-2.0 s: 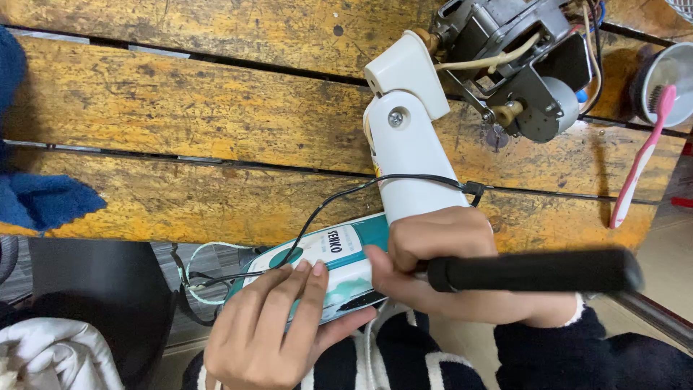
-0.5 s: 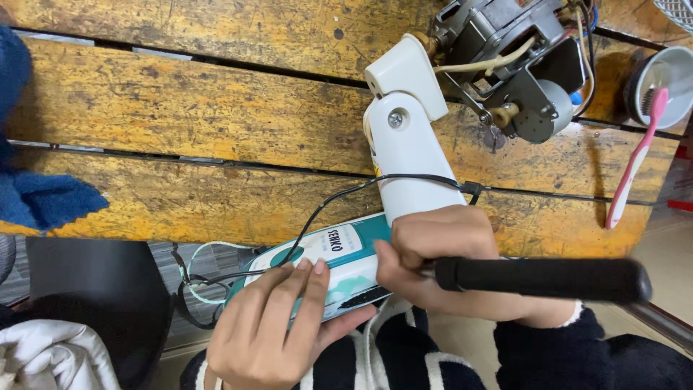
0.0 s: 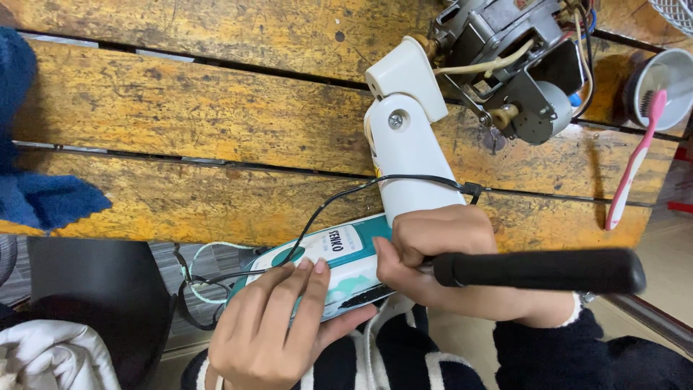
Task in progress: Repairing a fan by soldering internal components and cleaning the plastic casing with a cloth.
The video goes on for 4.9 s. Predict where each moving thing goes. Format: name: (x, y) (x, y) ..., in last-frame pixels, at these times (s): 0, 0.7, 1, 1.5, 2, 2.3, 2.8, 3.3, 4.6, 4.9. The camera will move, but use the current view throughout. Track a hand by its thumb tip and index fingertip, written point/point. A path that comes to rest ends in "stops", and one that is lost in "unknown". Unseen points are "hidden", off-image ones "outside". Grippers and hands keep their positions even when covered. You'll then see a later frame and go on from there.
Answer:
black-handled screwdriver: (522, 270) (518, 272) (581, 250) (583, 272) (610, 288) (624, 284) (628, 297) (621, 295) (597, 288) (591, 330)
blue cloth: (22, 173) (22, 173) (22, 173) (35, 146) (388, 313) (393, 273) (402, 222) outside (172, 92) (172, 92)
white and teal fan base with neck: (363, 244) (361, 246) (370, 257) (370, 257) (370, 257) (370, 257) (370, 257) (370, 257) (364, 250) (366, 260)
left hand: (377, 307)/(322, 268) (376, 307)/(320, 269) (234, 338)/(194, 287) (28, 156)/outside (374, 381)/(353, 349) (399, 325)/(379, 267) (410, 242)/(399, 234) outside (308, 347)/(277, 334) (312, 366)/(263, 320)
right hand: (373, 251)/(431, 265) (369, 253)/(430, 276) (442, 235)/(493, 262) (449, 245)/(489, 271) (506, 258)/(526, 272) (562, 241)/(557, 267) (578, 244)/(566, 272) (576, 250)/(567, 273) (567, 237)/(559, 259) (591, 305)/(563, 277)

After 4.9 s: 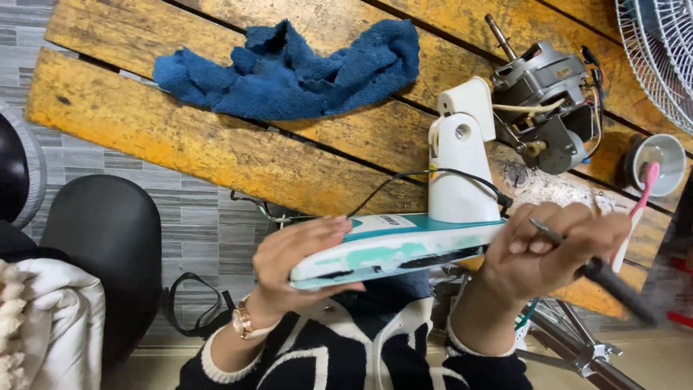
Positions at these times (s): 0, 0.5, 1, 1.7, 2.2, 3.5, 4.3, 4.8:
black-handled screwdriver: (596, 271) (541, 342) (527, 342) (543, 350) (553, 360) (547, 348) (544, 347) (539, 356)
white and teal fan base with neck: (412, 233) (443, 250) (446, 252) (449, 250) (457, 249) (449, 249) stops
left hand: (367, 287)/(344, 236) (367, 302)/(391, 276) (397, 290)/(398, 279) (407, 318)/(402, 279) (426, 329)/(413, 282) (414, 323)/(405, 275) (405, 323)/(403, 275) (399, 322)/(400, 273)
right hand: (598, 240)/(576, 242) (437, 293)/(485, 320) (432, 289)/(477, 317) (434, 294)/(484, 324) (442, 291)/(488, 328) (430, 291)/(478, 320) (431, 290)/(476, 318) (425, 293)/(467, 325)

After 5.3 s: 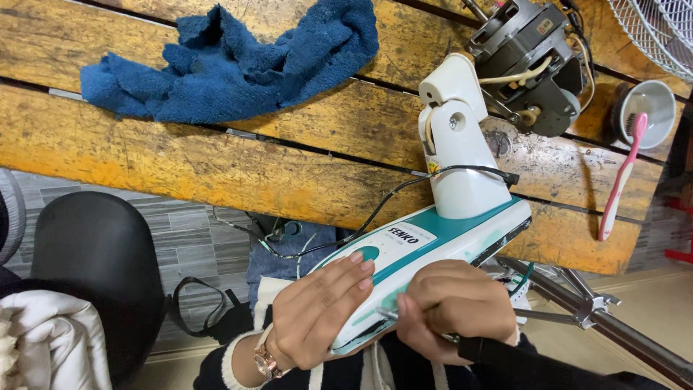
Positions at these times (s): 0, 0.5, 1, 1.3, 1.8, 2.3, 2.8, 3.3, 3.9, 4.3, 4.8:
black-handled screwdriver: (509, 360) (506, 358) (509, 347) (509, 353) (504, 358) (503, 355) (506, 350) (501, 359) (546, 316) (570, 290) (442, 260)
white and teal fan base with neck: (424, 238) (424, 238) (423, 238) (423, 238) (423, 239) (421, 238) (421, 238) (424, 238) (432, 255) (449, 233) (484, 230)
left hand: (348, 312)/(366, 282) (347, 314)/(367, 283) (352, 323)/(367, 282) (346, 321)/(368, 284) (342, 315)/(369, 283) (342, 312)/(368, 284) (343, 311)/(366, 283) (343, 315)/(369, 283) (403, 350)/(374, 300) (416, 354)/(382, 287) (395, 364)/(365, 287)
right hand: (391, 300)/(435, 326) (393, 296)/(440, 325) (390, 300)/(442, 323) (391, 302)/(442, 326) (390, 301)/(439, 325) (387, 297)/(440, 325) (388, 305)/(437, 325) (386, 303)/(433, 326) (435, 338)/(458, 331) outside/(469, 357) outside/(406, 336)

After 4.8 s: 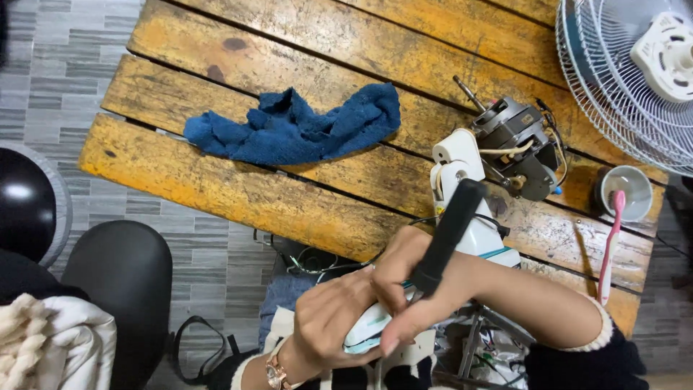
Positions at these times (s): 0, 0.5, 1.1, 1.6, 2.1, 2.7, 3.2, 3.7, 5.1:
black-handled screwdriver: (439, 255) (444, 275) (442, 272) (490, 347) (457, 329) (413, 354) (515, 384) (510, 376) (501, 372)
white and teal fan base with neck: (471, 244) (444, 247) (443, 243) (432, 257) (435, 267) (432, 269) (443, 274) (444, 272) (440, 268)
left hand: (401, 343)/(381, 284) (410, 330)/(384, 293) (407, 332)/(378, 290) (412, 342)/(387, 289) (411, 348)/(391, 323) (401, 340)/(385, 295) (423, 355)/(403, 304) (422, 349)/(403, 301) (415, 345)/(400, 301)
right hand: (385, 349)/(411, 312) (357, 306)/(401, 300) (355, 297)/(403, 292) (403, 329)/(414, 320) (511, 336)/(473, 333) (449, 373)/(445, 361) (432, 316)/(465, 360) (425, 316)/(462, 356) (422, 316)/(460, 353)

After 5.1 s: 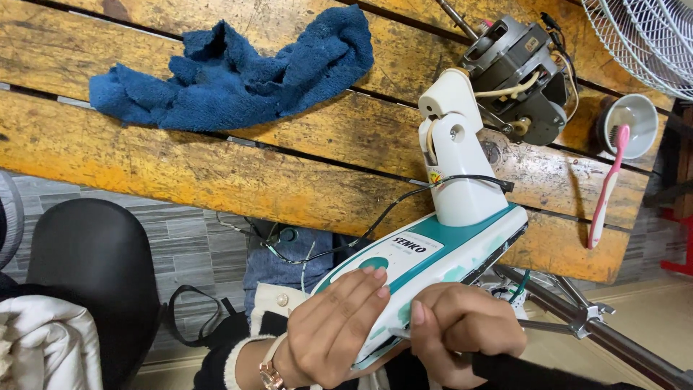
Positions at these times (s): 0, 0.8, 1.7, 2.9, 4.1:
black-handled screwdriver: (509, 370) (506, 371) (498, 374) (493, 373) (492, 372)
left hand: (406, 341)/(386, 291) (406, 341)/(386, 291) (373, 335)/(385, 292) (364, 331)/(384, 292) (359, 326)/(383, 291)
right hand: (412, 308)/(459, 347) (410, 310)/(458, 348) (406, 313)/(454, 351) (401, 318)/(452, 350) (398, 315)/(448, 349)

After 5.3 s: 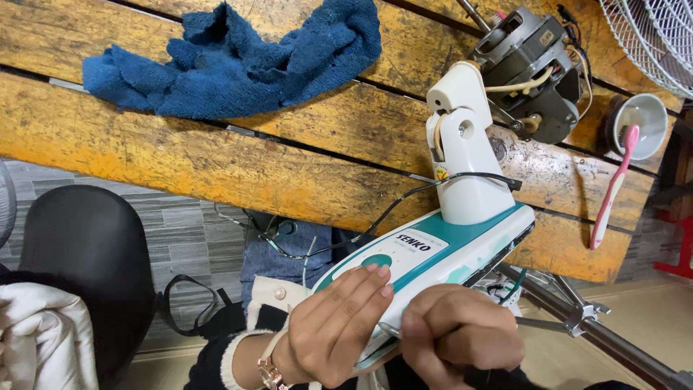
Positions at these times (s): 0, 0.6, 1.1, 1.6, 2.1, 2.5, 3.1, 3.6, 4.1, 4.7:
black-handled screwdriver: (493, 380) (507, 378) (501, 384) (505, 379) (500, 383) (499, 383) (499, 381) (495, 386) (501, 384) outside
white and teal fan base with neck: (435, 245) (440, 246) (439, 246) (438, 246) (439, 246) (439, 246) (437, 247) (437, 247) (438, 248) (451, 256)
left hand: (362, 326)/(388, 290) (396, 344)/(392, 291) (397, 353)/(391, 291) (400, 353)/(392, 290) (399, 351)/(391, 290) (394, 353)/(391, 291) (392, 356)/(388, 291) (395, 355)/(390, 293) (391, 358)/(390, 294) (410, 362)/(398, 296)
right hand: (400, 318)/(450, 355) (411, 318)/(459, 351) (406, 320)/(452, 356) (404, 321)/(455, 353) (404, 323)/(449, 357) (403, 324)/(450, 356) (403, 322)/(453, 357) (399, 327)/(446, 359) (400, 325)/(456, 360) (431, 352)/(463, 373)

